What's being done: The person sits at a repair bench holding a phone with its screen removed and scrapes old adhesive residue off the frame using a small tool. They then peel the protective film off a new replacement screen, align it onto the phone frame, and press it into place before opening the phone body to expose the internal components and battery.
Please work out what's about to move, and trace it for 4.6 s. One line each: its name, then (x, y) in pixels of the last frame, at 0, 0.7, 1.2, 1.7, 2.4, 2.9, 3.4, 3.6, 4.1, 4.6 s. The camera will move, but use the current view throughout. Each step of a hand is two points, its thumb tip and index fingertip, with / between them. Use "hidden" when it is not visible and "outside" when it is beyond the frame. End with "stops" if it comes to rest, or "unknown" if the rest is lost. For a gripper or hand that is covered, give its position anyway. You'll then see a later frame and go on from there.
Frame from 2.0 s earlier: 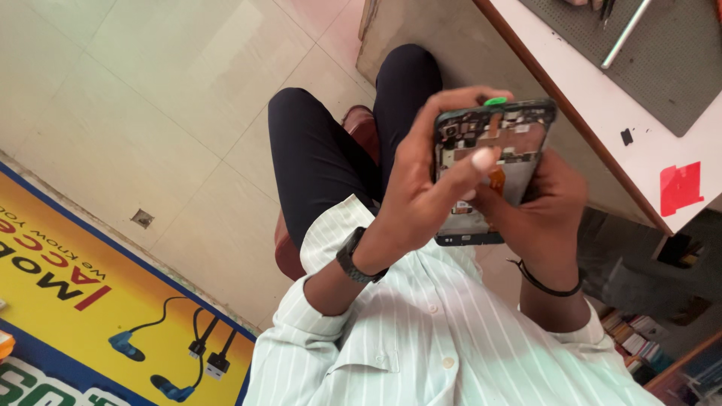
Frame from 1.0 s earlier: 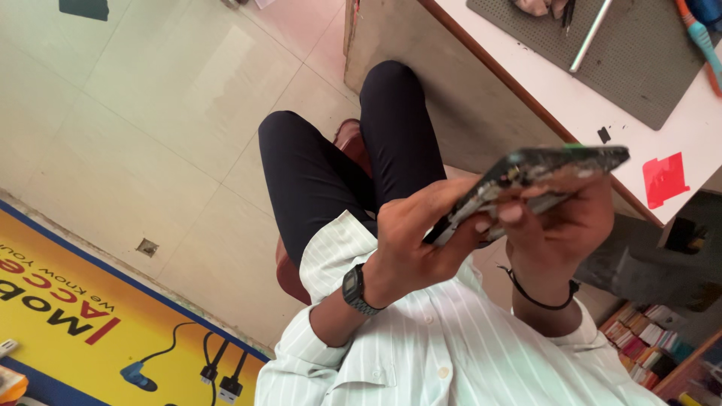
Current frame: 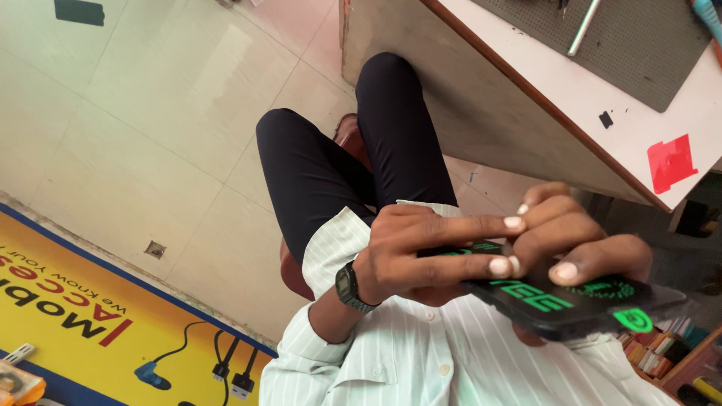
opened black smartphone with green tab: (555, 291) (554, 310) (554, 304) (547, 308) (551, 304) (548, 287) (546, 288) (550, 289) (554, 299) (563, 305)
left hand: (488, 260)/(505, 260) (467, 257)/(502, 281) (474, 261)/(496, 270) (465, 282)/(489, 274) (477, 275)/(490, 266) (466, 261)/(488, 249) (474, 264)/(485, 253) (481, 275)/(488, 257) (480, 276)/(487, 264) (465, 273)/(497, 261)
right hand: (520, 334)/(570, 261) (597, 307)/(575, 287) (585, 298)/(566, 269) (558, 306)/(561, 276) (506, 333)/(563, 266) (492, 305)/(550, 257) (501, 302)/(554, 257) (514, 312)/(555, 258) (505, 325)/(555, 272) (502, 322)/(565, 277)

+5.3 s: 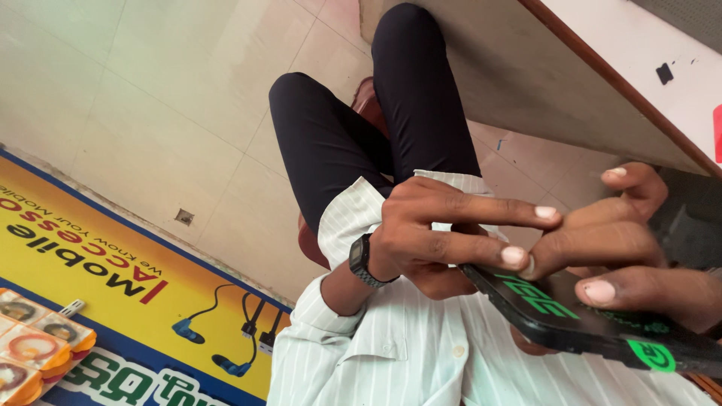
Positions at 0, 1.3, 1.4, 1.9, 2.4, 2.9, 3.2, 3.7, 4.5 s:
opened black smartphone with green tab: (592, 318) (602, 188) (611, 187) (696, 249) (673, 308) (675, 338) (679, 334) (628, 248) (581, 197)
left hand: (493, 267)/(515, 252) (529, 223)/(527, 174) (537, 220)/(535, 170) (544, 245)/(615, 213) (512, 265)/(594, 251) (523, 282)/(596, 274) (516, 276)/(598, 268) (533, 242)/(568, 213) (514, 218)/(538, 174)
right hand: (502, 324)/(576, 276) (577, 215)/(639, 160) (589, 215)/(638, 162) (634, 259)/(714, 207) (671, 327)/(697, 269) outside/(705, 303) (640, 354)/(712, 298) (596, 269)/(622, 214) (544, 206)/(567, 196)

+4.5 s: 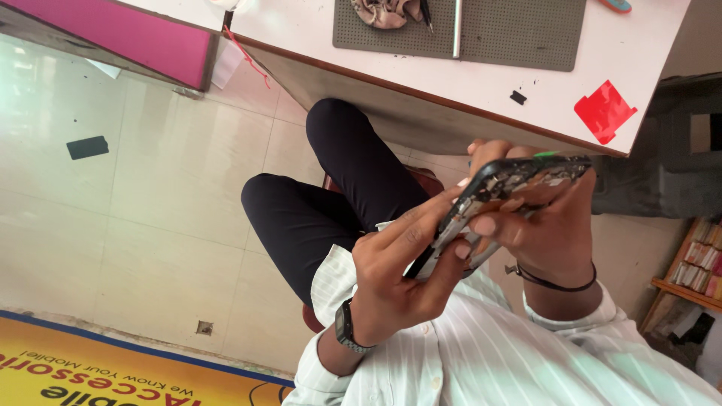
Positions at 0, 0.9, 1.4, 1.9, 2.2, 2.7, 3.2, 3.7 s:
opened black smartphone with green tab: (500, 206) (494, 203) (481, 197) (478, 195) (466, 196) (468, 196) (450, 177) (433, 162)
left hand: (459, 240)/(456, 200) (453, 235)/(448, 192) (450, 223)/(435, 184) (458, 222)/(440, 186) (453, 212)/(439, 187) (458, 195)/(448, 193) (440, 171)/(440, 170) (424, 151)/(426, 155)
right hand: (475, 223)/(490, 209) (470, 211)/(483, 188) (460, 202)/(466, 173) (463, 189)/(472, 176) (496, 170)/(477, 138) (497, 179)/(475, 147) (465, 190)/(466, 155) (434, 184)/(451, 140)

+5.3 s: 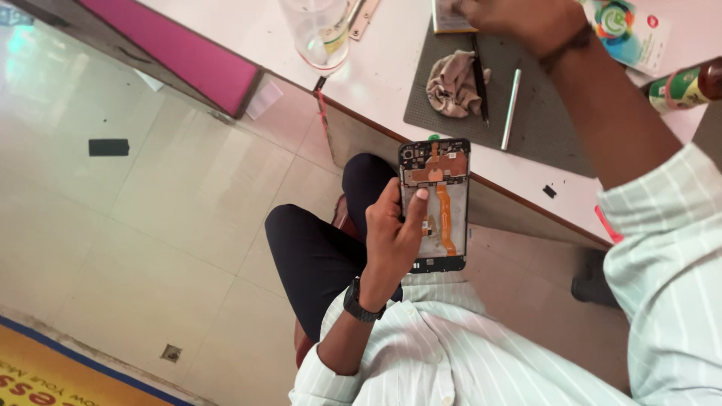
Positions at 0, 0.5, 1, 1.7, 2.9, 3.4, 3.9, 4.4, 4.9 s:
opened black smartphone with green tab: (434, 205) (415, 208) (422, 192) (444, 204) (450, 226) (454, 223) (450, 218) (448, 218) (481, 242)
white phone battery with yellow edges: (453, 14) hidden hidden (445, 237) (453, 254) (459, 244) (455, 238) (450, 238) (468, 262)
left hand: (423, 189)/(423, 195) (401, 194)/(402, 199) (409, 180)/(405, 185) (433, 194)/(433, 187) (432, 222)/(442, 206) (426, 230)/(442, 211) (443, 229)/(442, 209) (447, 228)/(436, 208) (468, 269)/(457, 242)

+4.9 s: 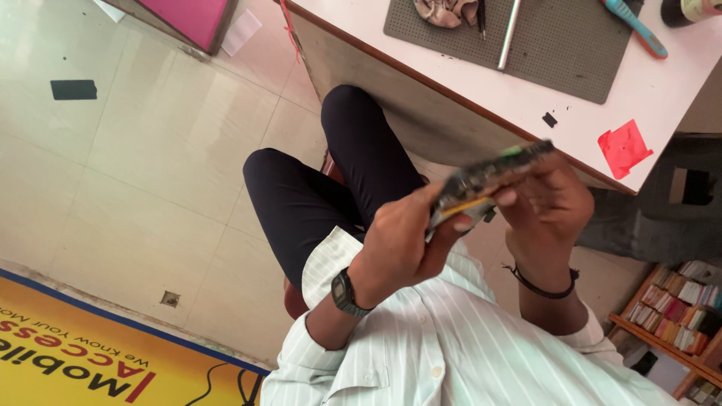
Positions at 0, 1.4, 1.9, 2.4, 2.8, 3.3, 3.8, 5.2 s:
opened black smartphone with green tab: (483, 186) (485, 201) (485, 198) (478, 203) (480, 195) (471, 203) (462, 212) (462, 213)
white phone battery with yellow edges: (465, 211) (472, 228) (472, 229) (468, 231) (470, 226) (463, 229) (456, 237) (456, 237)
left hand: (465, 219)/(453, 186) (465, 223)/(460, 189) (470, 221)/(461, 187) (465, 215)/(455, 191) (465, 216)/(455, 188) (458, 207)/(454, 185) (450, 207)/(453, 193) (448, 206)/(450, 191)
right hand: (505, 189)/(507, 175) (504, 171)/(498, 151) (486, 170)/(498, 150) (473, 165)/(488, 139) (471, 161)/(488, 152) (479, 148)/(477, 136) (503, 145)/(471, 134) (531, 158)/(481, 142)

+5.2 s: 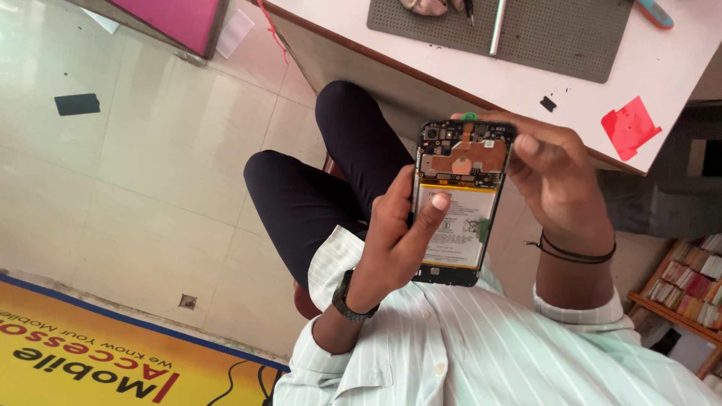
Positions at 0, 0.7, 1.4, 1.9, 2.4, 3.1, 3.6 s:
opened black smartphone with green tab: (459, 202) (460, 194) (453, 194) (442, 194) (412, 218) (468, 234) (453, 204)
white phone battery with yellow edges: (455, 227) (457, 219) (452, 217) (444, 216) (410, 234) (467, 249) (453, 219)
left hand: (444, 196)/(446, 179) (454, 197)/(446, 175) (449, 194)/(444, 173) (444, 188)/(439, 174) (405, 207)/(411, 190) (470, 236)/(470, 223) (461, 206)/(497, 179)
right hand: (530, 139)/(477, 125) (484, 173)/(474, 151) (464, 179)/(463, 159) (442, 170)/(446, 147) (514, 182)/(494, 178) (478, 279)/(466, 277) (456, 247)/(445, 245)

